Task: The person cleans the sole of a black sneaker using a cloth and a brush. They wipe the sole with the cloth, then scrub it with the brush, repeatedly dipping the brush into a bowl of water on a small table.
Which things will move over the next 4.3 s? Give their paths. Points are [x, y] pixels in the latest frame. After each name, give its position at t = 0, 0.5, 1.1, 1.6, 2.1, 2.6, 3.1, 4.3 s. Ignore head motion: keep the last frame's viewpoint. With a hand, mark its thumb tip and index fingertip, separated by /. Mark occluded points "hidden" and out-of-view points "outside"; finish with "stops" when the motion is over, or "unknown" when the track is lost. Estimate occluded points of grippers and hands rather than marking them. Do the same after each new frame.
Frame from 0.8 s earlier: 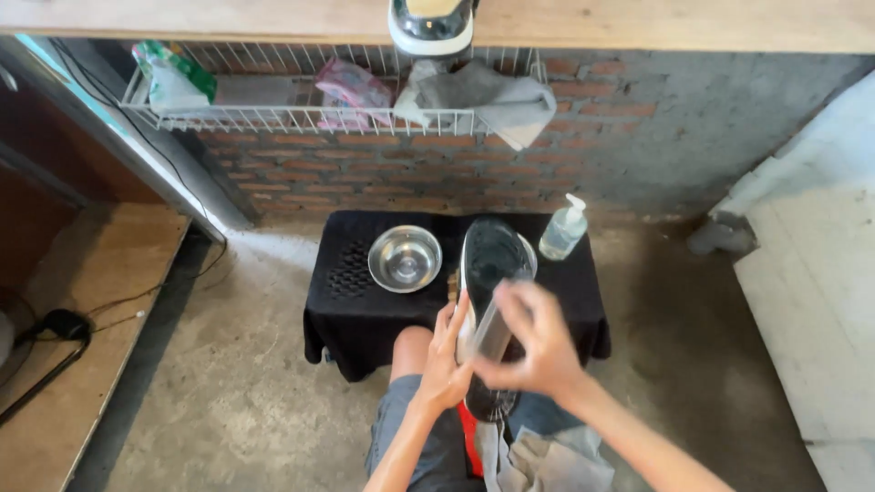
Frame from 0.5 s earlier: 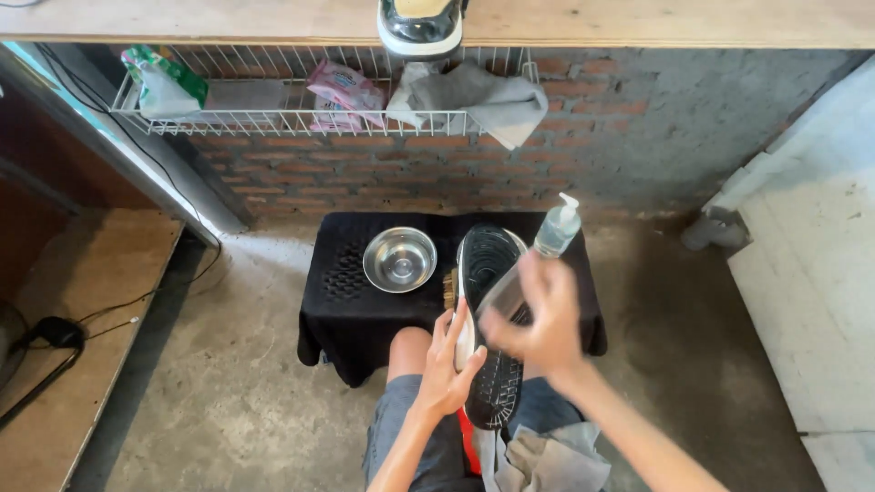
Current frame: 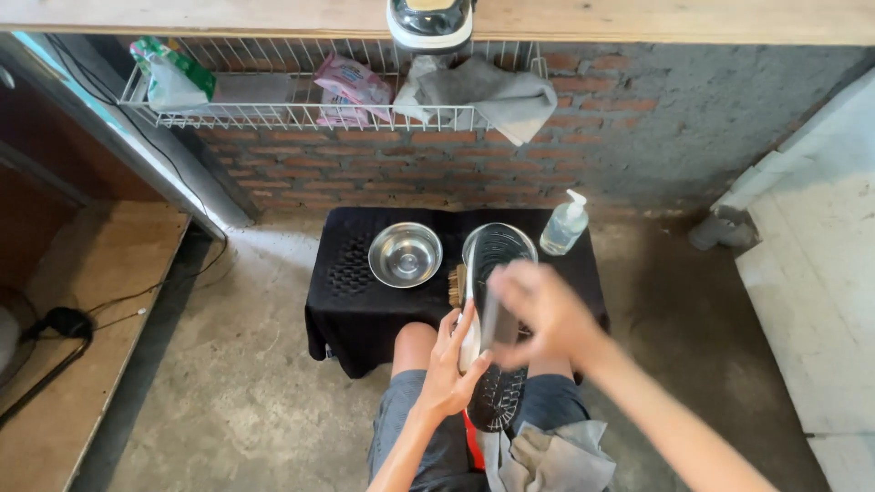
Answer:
black sneaker with white midsole: [498, 332] [505, 340] [503, 342] [495, 344] [503, 346] [508, 346] [500, 346] [485, 330]
gray rectangular scrub brush: [498, 317] [536, 231] [503, 264] [488, 312] [503, 282] [515, 240] [481, 292] [521, 289]
left hand: [488, 352]/[469, 301] [489, 362]/[477, 310] [486, 364]/[476, 312] [485, 356]/[473, 303] [486, 361]/[476, 309] [491, 365]/[483, 313] [487, 359]/[482, 321] [476, 347]/[463, 297]
right hand: [480, 341]/[504, 306] [518, 250]/[544, 195] [489, 299]/[492, 219] [489, 348]/[482, 273] [495, 320]/[494, 242] [499, 260]/[519, 195] [469, 325]/[463, 246] [504, 319]/[520, 241]

